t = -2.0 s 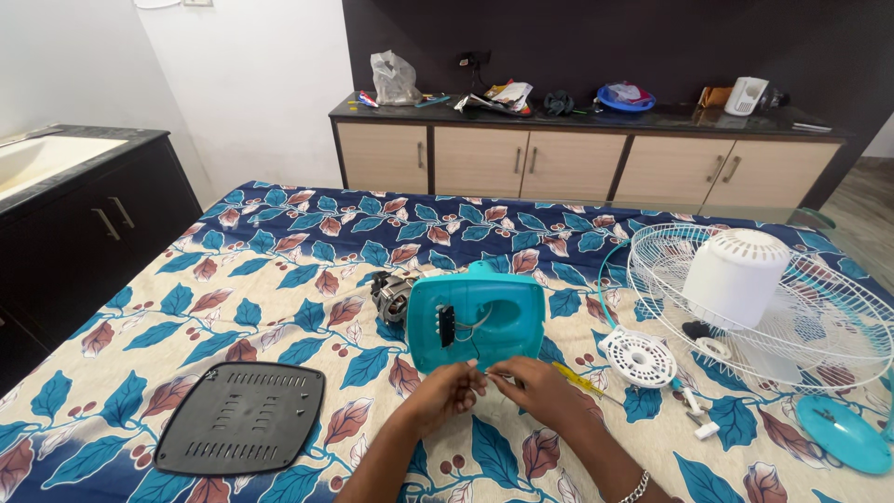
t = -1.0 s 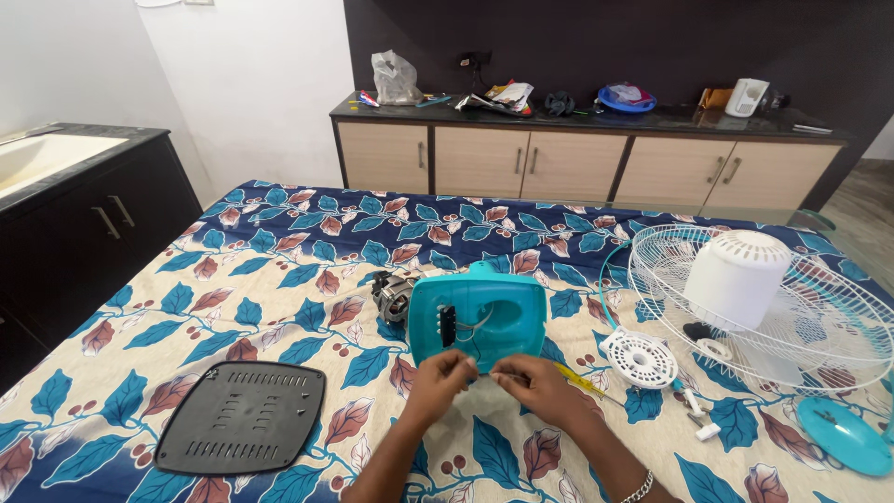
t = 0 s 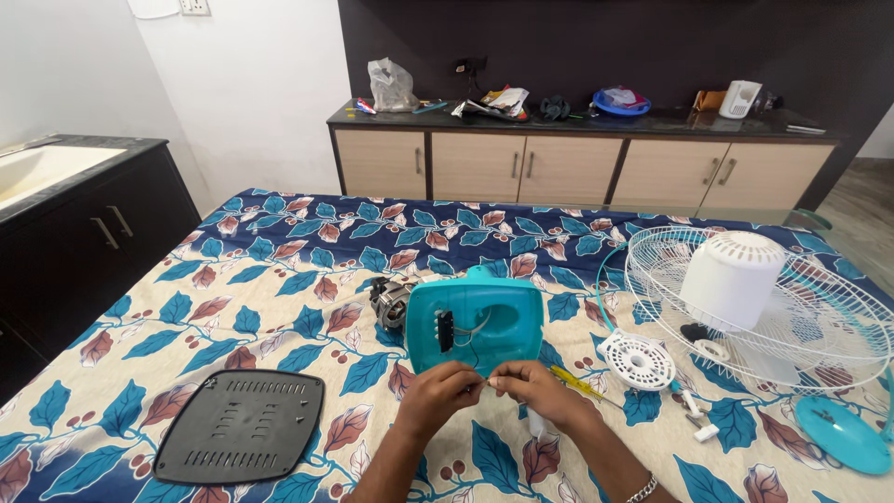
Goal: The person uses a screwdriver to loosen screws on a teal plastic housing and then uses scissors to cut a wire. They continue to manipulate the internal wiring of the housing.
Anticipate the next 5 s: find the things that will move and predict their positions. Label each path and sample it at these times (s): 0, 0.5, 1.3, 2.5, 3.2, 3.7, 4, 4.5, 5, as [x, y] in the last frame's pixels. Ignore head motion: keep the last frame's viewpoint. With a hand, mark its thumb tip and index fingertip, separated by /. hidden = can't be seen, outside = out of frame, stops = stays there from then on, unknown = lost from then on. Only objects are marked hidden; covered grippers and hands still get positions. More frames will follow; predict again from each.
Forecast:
white cylindrical capacitor with wires: [536, 423] hidden hidden [512, 389] [504, 376] [502, 372] [497, 370] [474, 356] [456, 372]
white perforated round motor cover: [640, 362] [640, 362] [640, 362] [640, 362] [626, 350] [671, 294] [621, 343] [621, 351] [626, 359]
left hand: [480, 393]/[477, 381] [472, 370]/[479, 369] [482, 387]/[478, 381] [515, 410]/[508, 379] [510, 395]/[502, 373] [509, 392]/[501, 371] [505, 389]/[499, 364] [480, 362]/[484, 354] [477, 365]/[459, 369]
right hand: [495, 382]/[489, 389] [496, 379]/[495, 376] [495, 379]/[492, 382] [542, 336]/[536, 328] [602, 373]/[643, 329] [663, 311]/[681, 296] [603, 367]/[642, 329] [604, 392]/[650, 351] [616, 446]/[655, 398]

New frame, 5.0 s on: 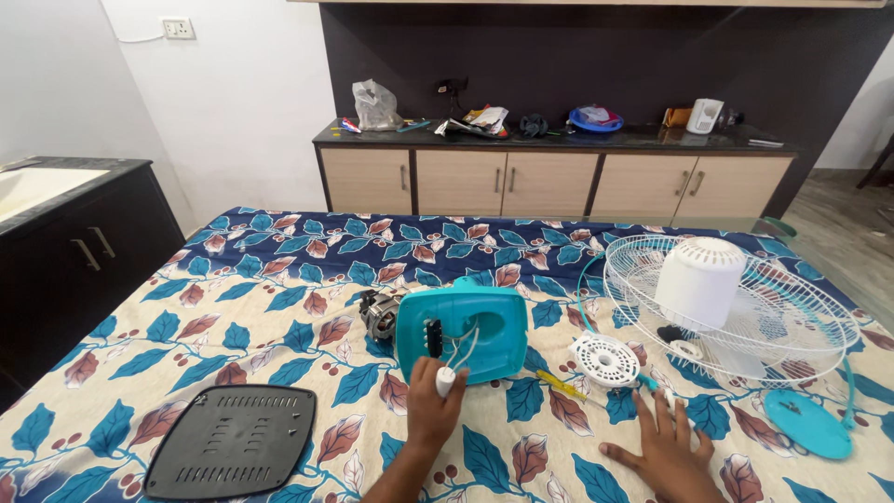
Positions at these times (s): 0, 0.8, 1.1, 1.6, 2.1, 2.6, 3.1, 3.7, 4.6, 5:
teal plastic fan base housing: [462, 333] [453, 333] [398, 326] [412, 314] [387, 276] [386, 269] [447, 316] [448, 331] stops
white cylindrical capacitor with wires: [446, 379] [375, 357] [323, 365] [339, 361] [328, 344] [330, 336] [368, 349] stops
white perforated round motor cover: [608, 361] [608, 361] [608, 361] [608, 361] [608, 361] [608, 361] [608, 361] [615, 315] [597, 354] [597, 354]
teal round plastic cap: [807, 423] [807, 423] [807, 423] [807, 423] [807, 423] [807, 423] [807, 423] [807, 423] [807, 423] [790, 416]
left hand: [465, 371]/[449, 376] [398, 344]/[391, 345] [343, 342]/[337, 357] [357, 338]/[352, 351] [348, 322]/[341, 326] [349, 315]/[343, 319] [389, 331]/[384, 341] [392, 339]/[388, 344] [398, 340]/[396, 336] [398, 339]/[394, 337]
right hand: [604, 446]/[639, 398] [496, 360]/[514, 327] [510, 386]/[512, 351] outside/[481, 485] [547, 501]/[554, 450] [544, 497]/[543, 440] [604, 442]/[623, 407] [633, 341]/[635, 330] [716, 387]/[734, 399] [743, 427]/[776, 398]

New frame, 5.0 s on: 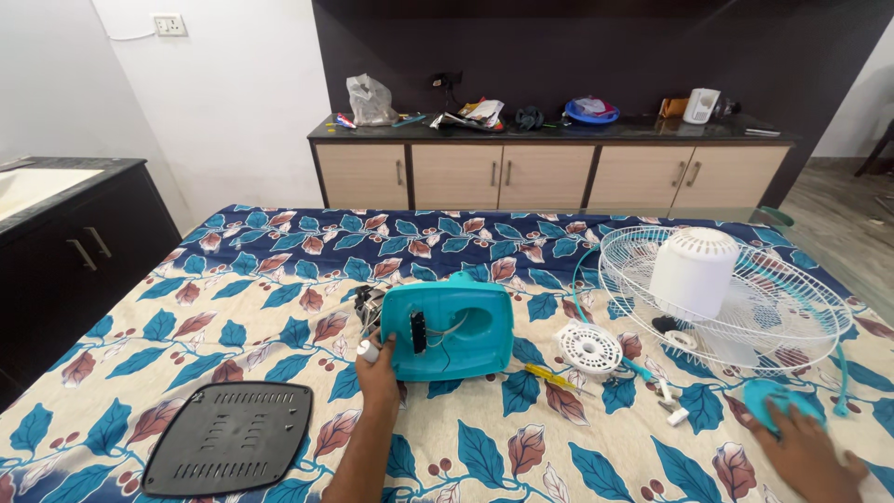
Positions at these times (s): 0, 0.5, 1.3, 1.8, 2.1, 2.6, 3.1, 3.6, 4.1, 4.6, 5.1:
white cylindrical capacitor with wires: [367, 351] [368, 351] [368, 351] [367, 352] [367, 353] [463, 393] [468, 398] [461, 389] [459, 396] hidden hidden
teal round plastic cap: [779, 408] [744, 421] [737, 384] stops
small metal scissors: hidden hidden hidden [755, 453] [755, 453] [755, 453] [754, 452] [762, 456] [637, 408] [652, 415] [508, 373]
left hand: [393, 334]/[389, 332] [393, 335]/[387, 337] [392, 337]/[388, 334] [392, 337]/[387, 339] [390, 341]/[376, 337] [485, 408]/[461, 388] [488, 413]/[468, 393] [482, 402]/[461, 385] [476, 404]/[469, 396] [465, 379]/[466, 365] [457, 361]/[456, 355]
right hand: [734, 420]/[766, 391] [758, 404]/[779, 382] [728, 409]/[774, 383] [747, 464]/[764, 458] [748, 463]/[761, 464] [751, 466]/[765, 460] [747, 469]/[761, 451] [749, 466]/[758, 450] [651, 418]/[649, 400] [653, 424]/[651, 415] [507, 374]/[503, 368]

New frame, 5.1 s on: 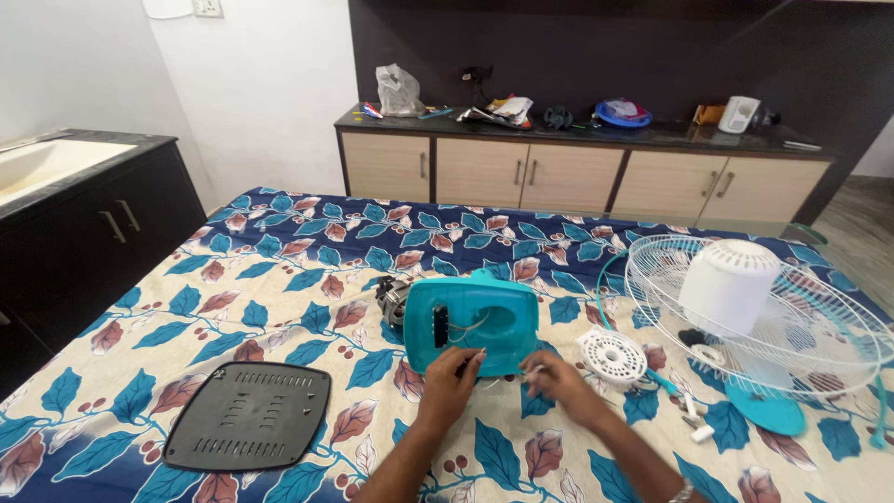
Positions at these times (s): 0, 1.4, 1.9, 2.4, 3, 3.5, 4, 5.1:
small metal scissors: [531, 374] [507, 387] [506, 386] [522, 375] [515, 376] [513, 377] stops
left hand: [482, 358]/[480, 352] [488, 364]/[488, 360] [492, 370]/[493, 361] [490, 365]/[491, 359] [500, 381]/[504, 368] [498, 381]/[502, 365] [490, 371]/[492, 360] [489, 368]/[492, 360]
right hand: [530, 376]/[526, 369] [500, 396]/[516, 397] [498, 398]/[513, 399] [523, 368]/[524, 374] [511, 383]/[524, 364] [517, 375]/[519, 371] [495, 395]/[513, 402] [504, 388]/[523, 398]

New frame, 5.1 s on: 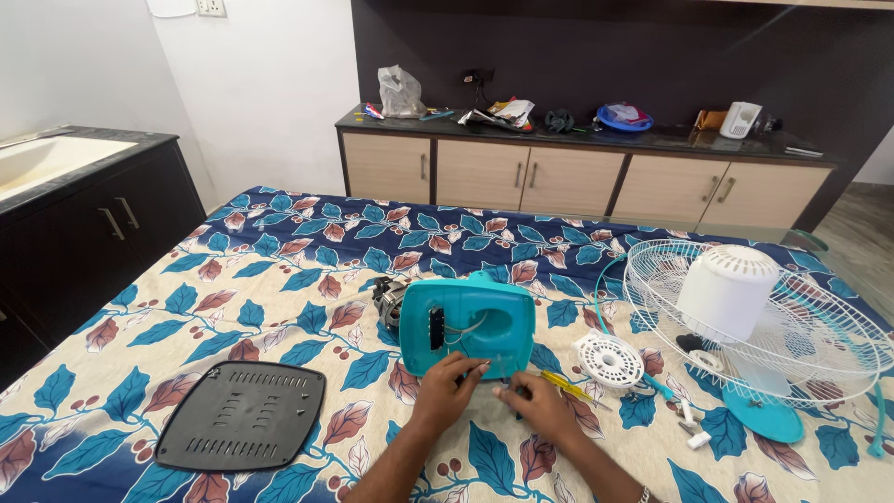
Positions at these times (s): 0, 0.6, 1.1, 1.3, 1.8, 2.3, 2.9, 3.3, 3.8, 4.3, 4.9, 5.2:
white cylindrical capacitor with wires: hidden hidden hidden hidden hidden [476, 418] [500, 414] stops
small metal scissors: [506, 386] [502, 387] [533, 370] [534, 374] [541, 365] [615, 385] [641, 435] hidden hidden hidden [629, 427] [629, 427]
left hand: [484, 370]/[486, 362] [488, 376]/[489, 366] [485, 371]/[487, 360] [493, 388]/[500, 370] [511, 419]/[497, 376] [482, 456]/[482, 429] [478, 371]/[455, 362] [464, 373]/[462, 364] [469, 371]/[462, 365] stops
right hand: [499, 390]/[517, 401] [493, 395]/[514, 402] [531, 360]/[538, 372] [531, 364]/[540, 369] [537, 367]/[543, 353] [604, 398]/[627, 401] [634, 448]/[653, 434] [582, 413]/[597, 400] outside/[604, 419] outside/[605, 481] outside outside/[567, 498]

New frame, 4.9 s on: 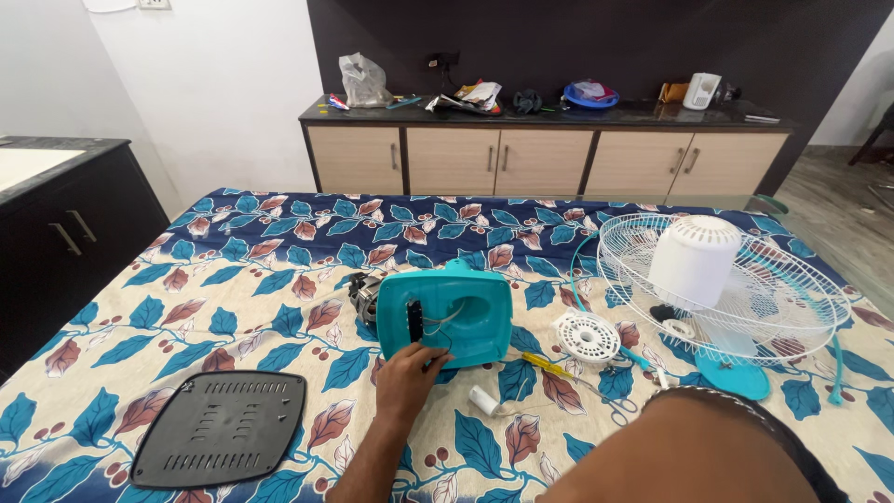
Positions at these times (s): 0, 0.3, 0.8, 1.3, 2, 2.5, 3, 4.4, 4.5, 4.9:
white cylindrical capacitor with wires: [483, 400] [483, 400] [483, 400] [483, 400] [487, 391] [507, 389] [527, 387] stops
left hand: [450, 358]/[442, 353] [450, 357]/[441, 352] [435, 351]/[430, 343] [435, 349]/[434, 342] [436, 350]/[434, 343] [442, 356]/[441, 345] [436, 351]/[433, 349] [439, 351]/[435, 351] [441, 353]/[437, 355] [418, 342]/[403, 316]
right hand: outside/[560, 498] outside/[540, 486] [486, 379]/[452, 356] [442, 353]/[440, 336] [482, 405]/[468, 348] [452, 357]/[448, 335] [445, 351]/[440, 343] [450, 353]/[449, 347] [450, 352]/[449, 349] [458, 343]/[455, 343]

